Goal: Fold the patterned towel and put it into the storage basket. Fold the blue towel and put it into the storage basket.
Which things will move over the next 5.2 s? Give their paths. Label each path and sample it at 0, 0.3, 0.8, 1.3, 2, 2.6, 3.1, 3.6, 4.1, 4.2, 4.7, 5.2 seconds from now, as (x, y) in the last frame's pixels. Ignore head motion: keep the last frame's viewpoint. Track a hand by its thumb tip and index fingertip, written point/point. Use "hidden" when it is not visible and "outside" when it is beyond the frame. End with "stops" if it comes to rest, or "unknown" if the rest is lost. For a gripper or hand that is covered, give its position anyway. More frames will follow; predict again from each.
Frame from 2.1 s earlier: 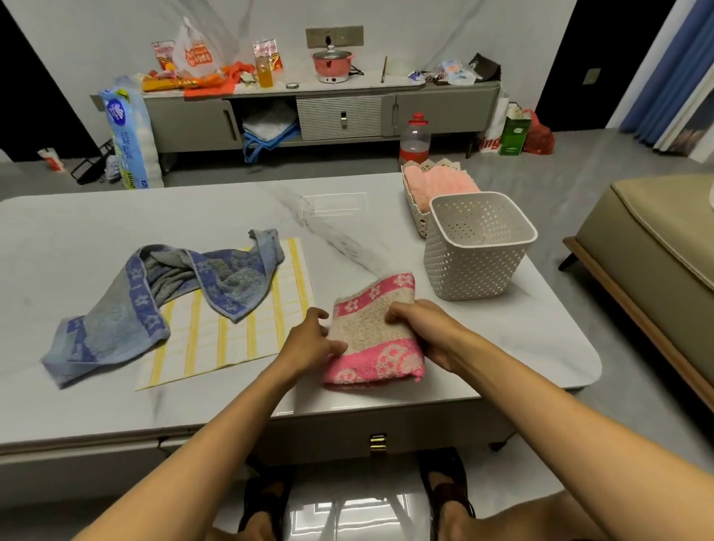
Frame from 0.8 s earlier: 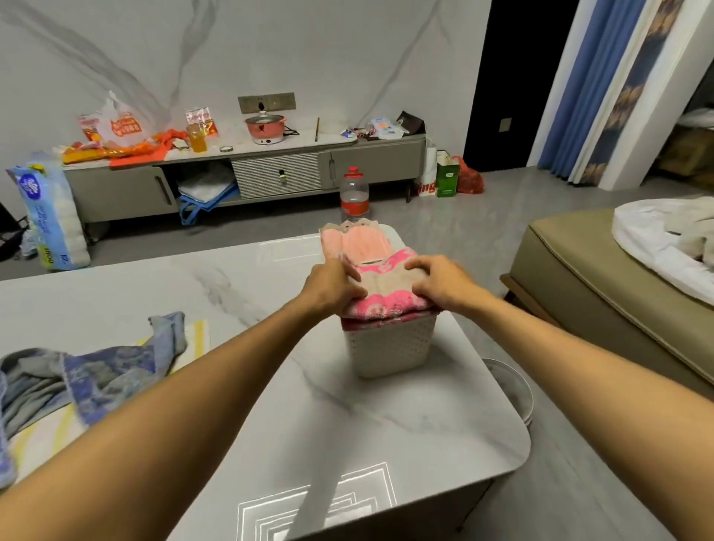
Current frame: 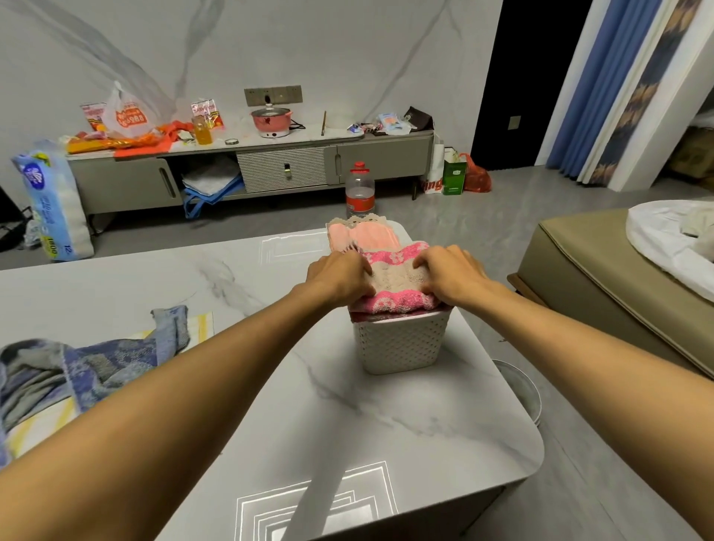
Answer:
pink and beige patterned towel: (395, 280) (397, 296) (395, 305) (375, 304) (386, 310) (396, 304) (406, 299) stops
blue and grey floral towel: (74, 373) (74, 373) (74, 373) (74, 373) (74, 373) (74, 373) (112, 371) (113, 374) (95, 317) (85, 292) (250, 403) (289, 467)
left hand: (374, 288)/(370, 272) (382, 300)/(370, 284) (382, 304)/(381, 289) (364, 283)/(352, 278) (361, 280)/(357, 287) (292, 312)/(295, 308) outside outside outside outside outside (140, 409)/(160, 393)
right hand: (426, 285)/(417, 262) (425, 284)/(417, 279) (408, 305)/(408, 299) (393, 325)/(383, 335) (388, 314)/(379, 313) (351, 298)/(337, 295) (129, 417)/(123, 405) (115, 389)/(117, 387) outside outside outside (243, 406)/(220, 372)

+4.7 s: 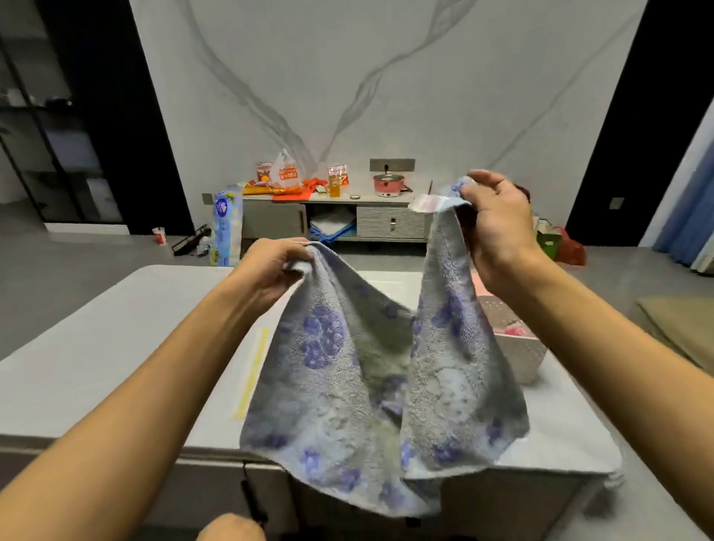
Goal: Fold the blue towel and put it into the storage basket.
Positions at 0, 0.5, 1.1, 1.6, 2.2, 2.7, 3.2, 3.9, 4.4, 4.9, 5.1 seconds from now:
blue and grey floral towel: (382, 385) (388, 448) (384, 465) (381, 465) (383, 466) (384, 468) (383, 467) (383, 467) (385, 464) (389, 384) (371, 368)
left hand: (310, 265)/(315, 251) (356, 353)/(365, 347) (359, 353)/(364, 355) (360, 354)/(367, 357) (377, 362)/(385, 368) (378, 366)/(390, 364) (381, 366)/(393, 359) (381, 364)/(388, 360) (386, 358)/(388, 357) (346, 250)/(357, 259) (315, 232)/(325, 243)
right hand: (460, 191)/(465, 174) (416, 362)/(406, 340) (390, 381)/(402, 377) (378, 377)/(381, 377) (378, 365)/(380, 366) (379, 366)/(388, 371) (382, 365)/(390, 369) (387, 359)/(385, 357) (385, 362)/(390, 362) (445, 331)/(461, 351) (474, 320)/(487, 346)

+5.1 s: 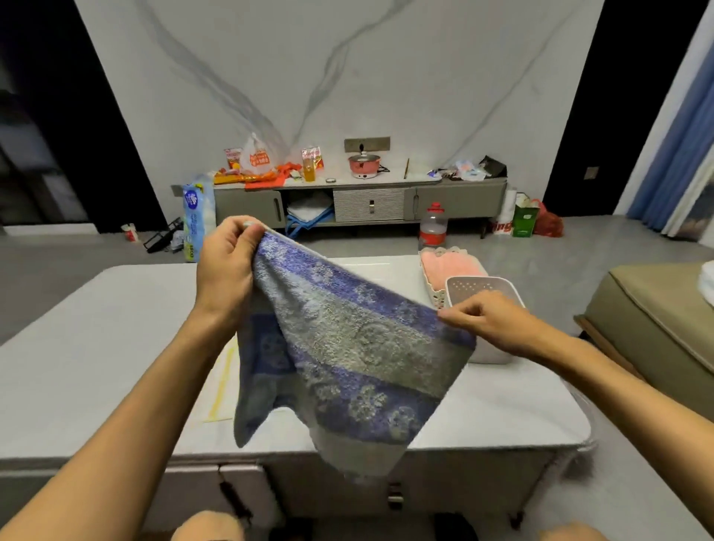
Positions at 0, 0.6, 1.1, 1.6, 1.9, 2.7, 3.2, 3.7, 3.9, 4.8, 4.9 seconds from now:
blue and grey floral towel: (346, 357) (364, 342) (345, 350) (367, 345) (372, 333) (371, 333) (374, 347) (351, 371) (348, 368) (348, 393) (349, 395)
left hand: (258, 225)/(269, 237) (255, 224)/(265, 235) (219, 227)/(225, 241) (231, 224)/(235, 237) (250, 222)/(253, 234) (240, 221)/(248, 232) (222, 243)/(231, 258) (259, 286)/(265, 291) (272, 310)/(277, 314) (269, 408)/(273, 404) (268, 413)/(275, 409)
right hand: (433, 308)/(451, 332) (494, 278)/(501, 272) (460, 286)/(454, 301) (465, 249)/(474, 244) (490, 236)/(486, 241) (486, 235)/(485, 238) (511, 245)/(508, 250) (422, 290)/(419, 295) (407, 309)/(405, 313) (429, 399)/(419, 394) (430, 403)/(417, 397)

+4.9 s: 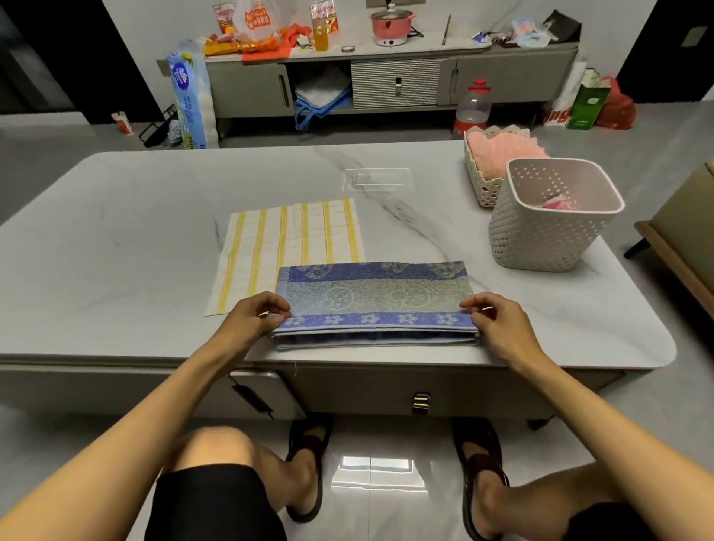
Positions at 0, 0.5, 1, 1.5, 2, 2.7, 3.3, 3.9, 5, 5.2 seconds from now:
blue and grey floral towel: (375, 302) (374, 303) (375, 303) (375, 303) (383, 302) (320, 302) (325, 302) (320, 306) (345, 292) (396, 220)
left hand: (280, 320)/(288, 315) (302, 302)/(303, 303) (346, 290)/(333, 263) (359, 301)/(336, 253) (374, 333)/(370, 262) (277, 278)/(286, 281) (285, 274)/(285, 282) (314, 288)/(301, 262) (328, 266)/(312, 258) (367, 210)/(352, 197)
right hand: (475, 315)/(460, 308) (457, 305)/(450, 296) (411, 286)/(427, 258) (445, 282)/(470, 267) (450, 287)/(465, 296) (287, 275)/(299, 274) (277, 295)/(286, 287) (323, 293)/(337, 261) (382, 262)/(391, 258) (441, 201)/(441, 184)

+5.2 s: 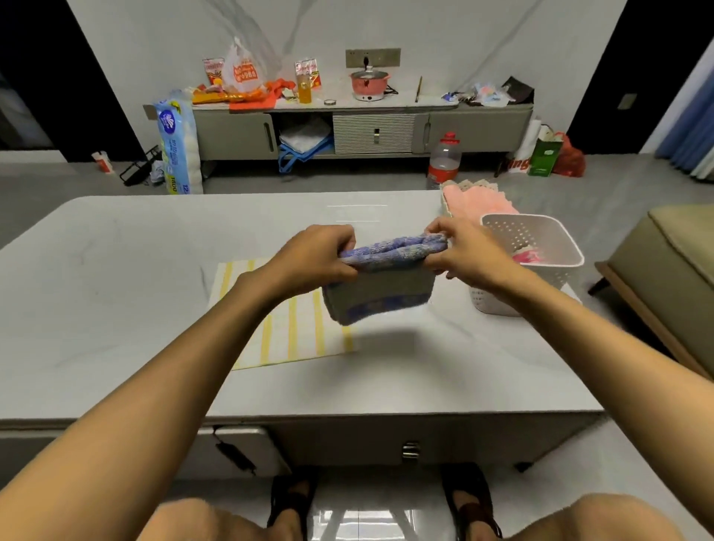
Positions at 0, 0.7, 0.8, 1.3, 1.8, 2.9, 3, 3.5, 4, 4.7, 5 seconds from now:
blue and grey floral towel: (382, 279) (413, 339) (414, 335) (455, 293) (537, 217) (523, 242) (522, 245) (514, 257) (511, 261) (511, 254) (511, 254)
left hand: (354, 269)/(340, 259) (388, 336)/(377, 326) (387, 338)/(376, 326) (431, 297)/(413, 289) (498, 219)/(502, 210) (507, 248)/(498, 238) (505, 250)/(499, 238) (500, 256)/(497, 248) (495, 258)/(494, 251) (452, 244)/(448, 232) (340, 308)/(329, 290)
right hand: (422, 261)/(421, 246) (436, 332)/(443, 338) (429, 326)/(431, 329) (478, 270)/(473, 271) (576, 212)/(560, 192) (544, 254)/(538, 245) (543, 257)/(535, 249) (524, 257)/(519, 251) (524, 267)/(515, 260) (498, 250)/(483, 241) (427, 304)/(416, 294)

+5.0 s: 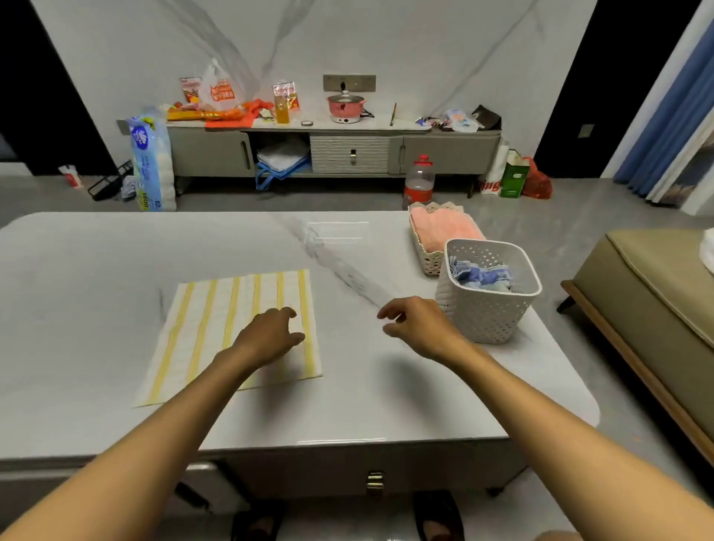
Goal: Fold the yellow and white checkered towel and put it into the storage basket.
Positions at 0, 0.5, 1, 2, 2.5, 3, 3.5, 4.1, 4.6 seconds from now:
yellow and white checkered towel: (229, 331) (325, 351) (344, 364) (329, 386) (346, 365) (325, 358) (380, 297) (475, 255) (470, 279)
left hand: (301, 333)/(292, 313) (348, 376)/(352, 371) (287, 332)/(268, 324) (315, 348)/(306, 336) (313, 335)/(313, 326) (293, 299)/(295, 303) (338, 313)/(344, 299) (458, 254)/(454, 228) (458, 273)/(458, 262)
right hand: (388, 329)/(378, 318) (374, 361)/(388, 338) (388, 355)/(409, 329) (355, 358)/(364, 341) (367, 337)/(365, 325) (353, 331)/(350, 323) (408, 302)/(421, 281) (522, 254)/(515, 233) (504, 290)/(502, 271)

